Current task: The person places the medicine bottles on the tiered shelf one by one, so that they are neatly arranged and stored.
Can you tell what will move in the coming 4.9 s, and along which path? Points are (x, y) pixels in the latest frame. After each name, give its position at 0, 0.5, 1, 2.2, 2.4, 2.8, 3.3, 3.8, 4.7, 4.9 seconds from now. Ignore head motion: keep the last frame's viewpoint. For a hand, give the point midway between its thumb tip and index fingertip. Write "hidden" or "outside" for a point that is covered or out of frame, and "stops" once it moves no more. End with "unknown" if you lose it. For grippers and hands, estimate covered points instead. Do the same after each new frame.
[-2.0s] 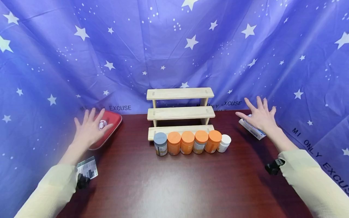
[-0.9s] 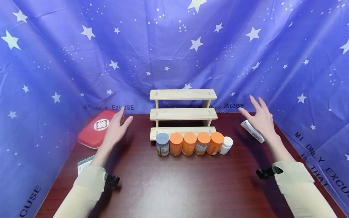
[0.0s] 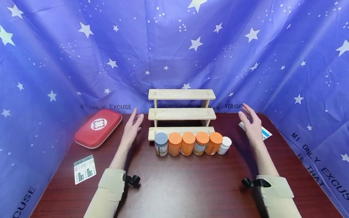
small white medicine bottle: (224, 145) (224, 145) (224, 145) (224, 145) (224, 146) (224, 146) (225, 146) (231, 134) (224, 107) (218, 102)
left hand: (141, 111) (146, 111) (152, 112) stops
right hand: (245, 108) (236, 117) (235, 122) (227, 141) (227, 142) (227, 144) (228, 143) (235, 132) (228, 102) (221, 96)

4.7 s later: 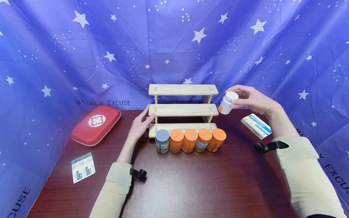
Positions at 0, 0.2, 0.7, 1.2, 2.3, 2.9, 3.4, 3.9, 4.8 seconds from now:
small white medicine bottle: (228, 103) (221, 97) (206, 85) (191, 77) (174, 77) (173, 80) stops
right hand: (232, 98) (225, 92) (209, 77) (192, 70) (173, 70) (172, 73) (172, 74) (179, 73) (198, 75)

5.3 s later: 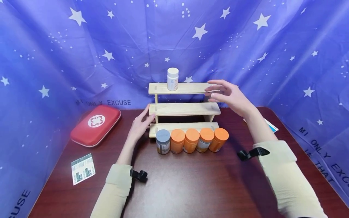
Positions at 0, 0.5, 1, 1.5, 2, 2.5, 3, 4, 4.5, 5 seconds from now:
all-orange medicine bottle: (219, 140) (219, 140) (219, 140) (219, 140) (219, 140) (218, 140) (219, 140) (231, 133) (231, 119) (227, 102)
right hand: (212, 88) (222, 105) (227, 120) (228, 128) (226, 134) (223, 137) (223, 138) (237, 129) (238, 115) (234, 96)

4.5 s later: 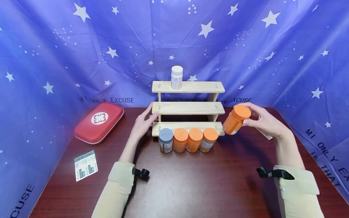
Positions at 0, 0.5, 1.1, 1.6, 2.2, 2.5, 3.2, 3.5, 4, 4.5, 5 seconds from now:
all-orange medicine bottle: (236, 119) (233, 102) (222, 79) (215, 69) (204, 68) (200, 69) (198, 74) stops
right hand: (243, 115) (240, 96) (228, 70) (219, 61) (206, 59) (202, 60) (200, 65) (200, 66) stops

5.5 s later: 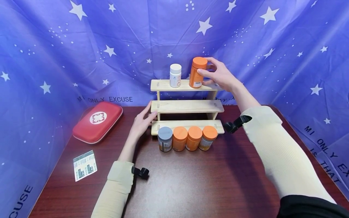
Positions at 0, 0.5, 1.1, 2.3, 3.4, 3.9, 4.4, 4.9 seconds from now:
right hand: (201, 64) (208, 67) (218, 78) (221, 114) (215, 131) (211, 134) stops

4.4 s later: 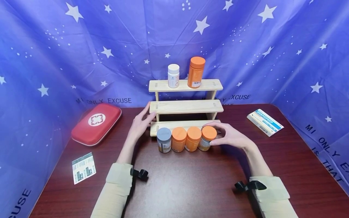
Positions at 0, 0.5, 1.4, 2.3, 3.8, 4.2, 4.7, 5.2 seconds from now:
orange-capped bottle with gray and yellow label: (207, 139) (207, 139) (211, 136) (217, 128) (204, 102) (194, 96) (184, 92) (177, 92)
right hand: (210, 136) (210, 137) (214, 133) (223, 124) (209, 95) (197, 88) (187, 84) (178, 85)

